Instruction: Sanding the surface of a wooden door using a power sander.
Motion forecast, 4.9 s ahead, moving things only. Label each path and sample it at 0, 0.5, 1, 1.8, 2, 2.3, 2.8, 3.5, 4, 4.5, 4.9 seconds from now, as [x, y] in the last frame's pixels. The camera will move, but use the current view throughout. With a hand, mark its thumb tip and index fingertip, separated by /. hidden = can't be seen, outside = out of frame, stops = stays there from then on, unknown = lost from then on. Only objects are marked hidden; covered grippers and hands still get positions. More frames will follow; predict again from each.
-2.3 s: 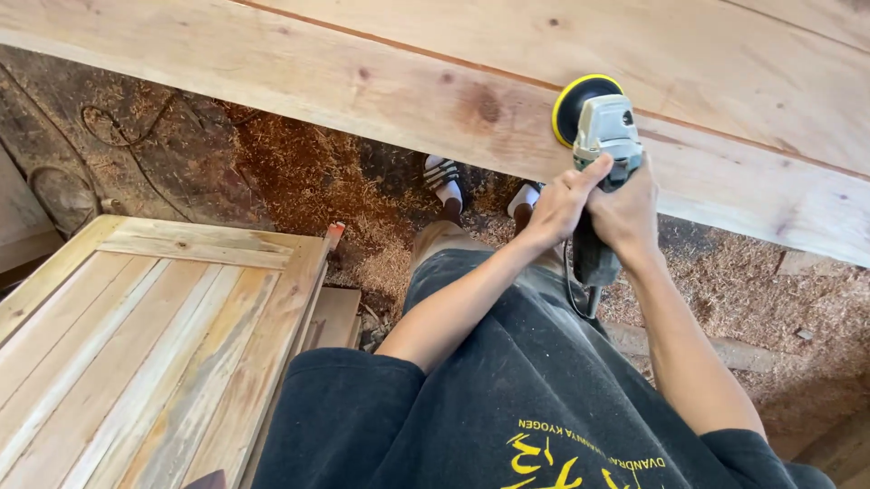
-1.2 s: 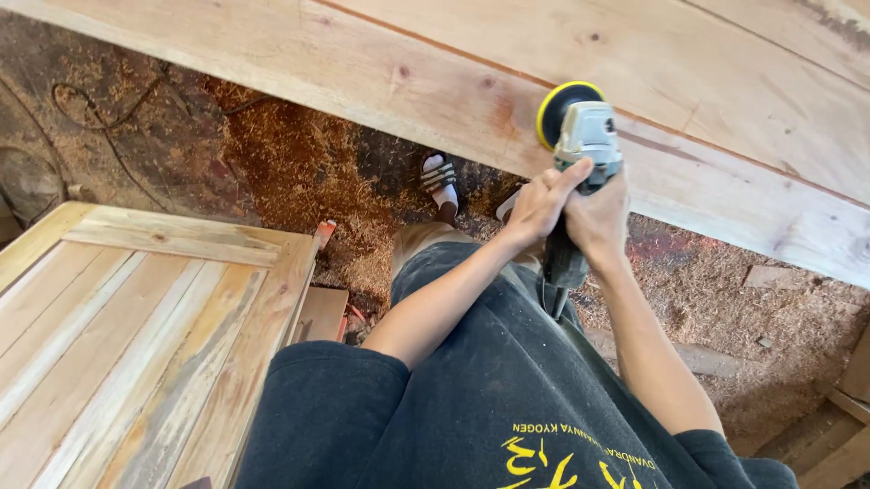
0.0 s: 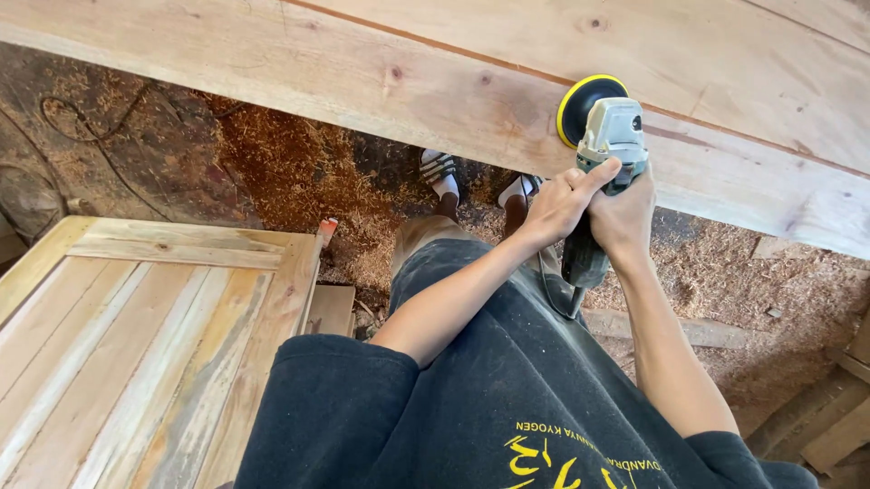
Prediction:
power sander with yellow disc: [608, 167] [570, 138] [478, 118] [524, 180] [489, 178] [583, 213] [569, 198] [797, 217] [773, 195] [655, 155] [804, 211]
left hand: [628, 168]/[601, 195] [586, 127]/[583, 154] [464, 113]/[492, 113] [530, 183]/[534, 210] [481, 186]/[495, 211] [594, 214]/[578, 236] [568, 200]/[554, 222] [856, 214]/[802, 228] [819, 191]/[785, 213] [655, 144]/[632, 136] [844, 214]/[776, 225]
right hand: [575, 169]/[609, 155] [498, 139]/[531, 119] [450, 131]/[489, 110] [500, 189]/[527, 175] [467, 196]/[497, 178] [546, 211]/[580, 205] [550, 205]/[578, 196] [783, 219]/[787, 227] [742, 188]/[748, 189] [646, 172]/[667, 142] [779, 203]/[786, 202]

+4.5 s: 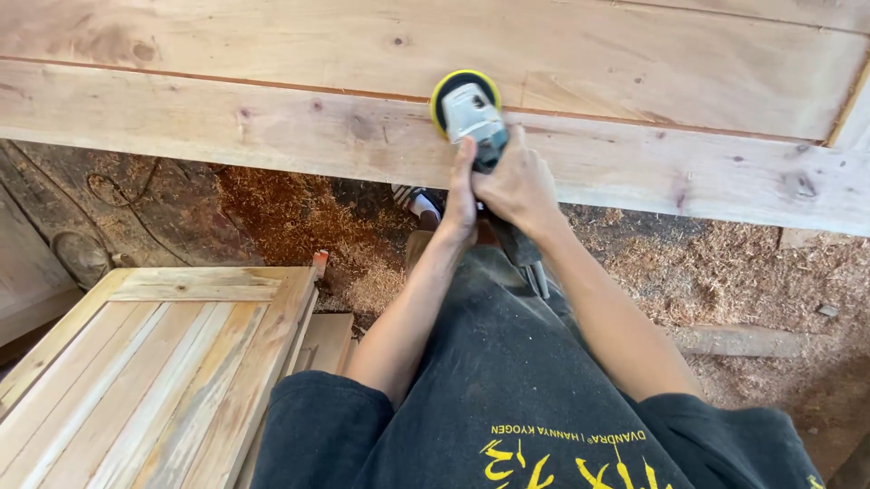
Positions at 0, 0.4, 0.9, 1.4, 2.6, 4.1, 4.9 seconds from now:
power sander with yellow disc: [485, 149] [658, 183] [716, 227] [591, 233] [290, 199] [335, 167] [70, 116]
left hand: [470, 140]/[482, 135] [678, 180]/[653, 202] [508, 171]/[505, 124] [425, 228]/[432, 193] [280, 207]/[341, 206] [302, 155]/[352, 170] [9, 96]/[112, 101]
right hand: [462, 167]/[496, 136] [626, 179]/[643, 176] [690, 216]/[706, 204] [553, 220]/[587, 222] [260, 212]/[314, 194] [305, 176]/[353, 165] [33, 135]/[90, 115]

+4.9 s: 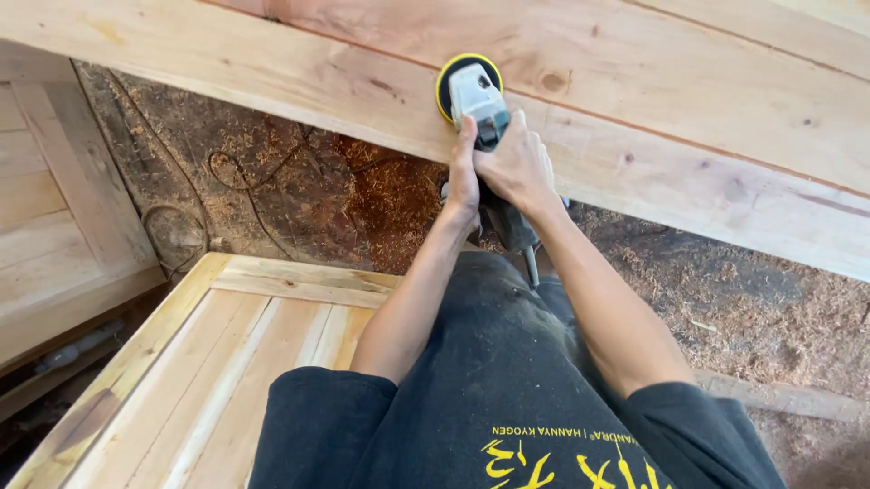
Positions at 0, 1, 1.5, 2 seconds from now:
power sander with yellow disc: [487, 132] [564, 170] [546, 179] [536, 193]
left hand: [469, 108]/[490, 117] [579, 157]/[576, 192] [553, 169]/[557, 197] [529, 196]/[546, 220]
right hand: [465, 147]/[500, 134] [511, 159]/[547, 151] [515, 190]/[547, 177] [509, 212]/[540, 189]

